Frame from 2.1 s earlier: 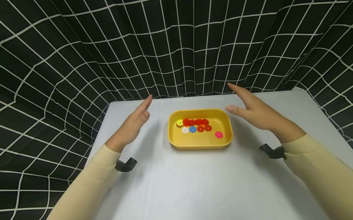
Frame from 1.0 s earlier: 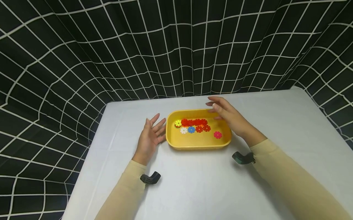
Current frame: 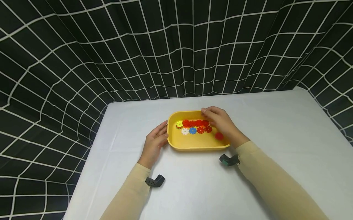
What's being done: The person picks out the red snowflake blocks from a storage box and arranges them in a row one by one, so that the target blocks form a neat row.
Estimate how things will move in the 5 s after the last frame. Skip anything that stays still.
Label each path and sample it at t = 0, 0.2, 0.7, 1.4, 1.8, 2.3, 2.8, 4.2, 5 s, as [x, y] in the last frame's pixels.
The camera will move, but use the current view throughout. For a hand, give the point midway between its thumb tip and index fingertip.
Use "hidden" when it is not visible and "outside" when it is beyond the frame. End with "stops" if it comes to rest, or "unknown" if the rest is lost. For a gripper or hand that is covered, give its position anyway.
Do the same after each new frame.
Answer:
red snowflake block: [206, 123] [206, 123] [206, 123] [204, 123] [204, 123] [202, 119] [203, 117] [225, 113] [242, 118]
right hand: [206, 110] [205, 113] [206, 121] [205, 125] [206, 124] [206, 118] [207, 116] [229, 110] [247, 115]

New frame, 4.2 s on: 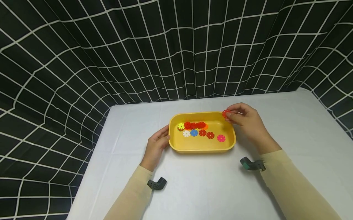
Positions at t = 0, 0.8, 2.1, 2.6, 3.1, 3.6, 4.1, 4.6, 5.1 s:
red snowflake block: [226, 114] [244, 119] [240, 128] stops
right hand: [230, 111] [248, 117] [244, 125] [244, 126] [243, 127] [244, 121] [248, 115] [247, 112] [245, 110]

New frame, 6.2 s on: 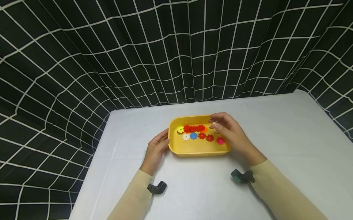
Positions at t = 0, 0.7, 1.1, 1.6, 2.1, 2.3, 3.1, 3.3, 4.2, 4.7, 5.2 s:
red snowflake block: [210, 138] [210, 138] [210, 138] [209, 138] [209, 137] [208, 137] [208, 136] [209, 137] [204, 129] [209, 123] [217, 122]
right hand: [215, 121] [209, 118] [205, 124] [207, 132] [210, 134] [210, 135] [209, 137] [210, 135] [208, 128] [213, 122] [222, 120]

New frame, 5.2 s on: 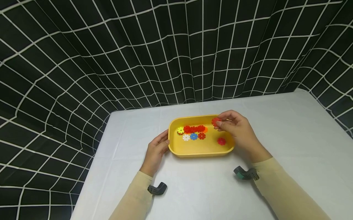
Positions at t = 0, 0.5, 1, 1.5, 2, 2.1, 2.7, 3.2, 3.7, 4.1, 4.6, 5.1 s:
red snowflake block: [216, 122] [226, 123] [243, 121] [247, 127] [246, 130] stops
right hand: [221, 120] [231, 120] [248, 119] [252, 123] [251, 126] [251, 126] [251, 128] [252, 126] [251, 126] [250, 124] [253, 118] [251, 113]

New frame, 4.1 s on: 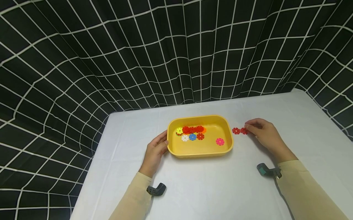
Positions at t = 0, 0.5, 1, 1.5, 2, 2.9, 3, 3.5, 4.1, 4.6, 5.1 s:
right hand: [248, 124] [251, 118] [249, 113] [240, 115] [225, 122] [203, 119] [202, 118] [200, 119] [198, 126] [199, 134] [202, 138]

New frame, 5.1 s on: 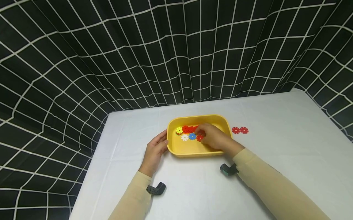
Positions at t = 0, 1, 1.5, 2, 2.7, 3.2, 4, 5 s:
red snowflake block: [200, 137] [199, 130] [199, 127] [203, 124] [215, 123] [225, 123] [247, 125] [252, 129]
right hand: [202, 138] [201, 130] [203, 127] [207, 122] [220, 121] [229, 121] [251, 123] [257, 126]

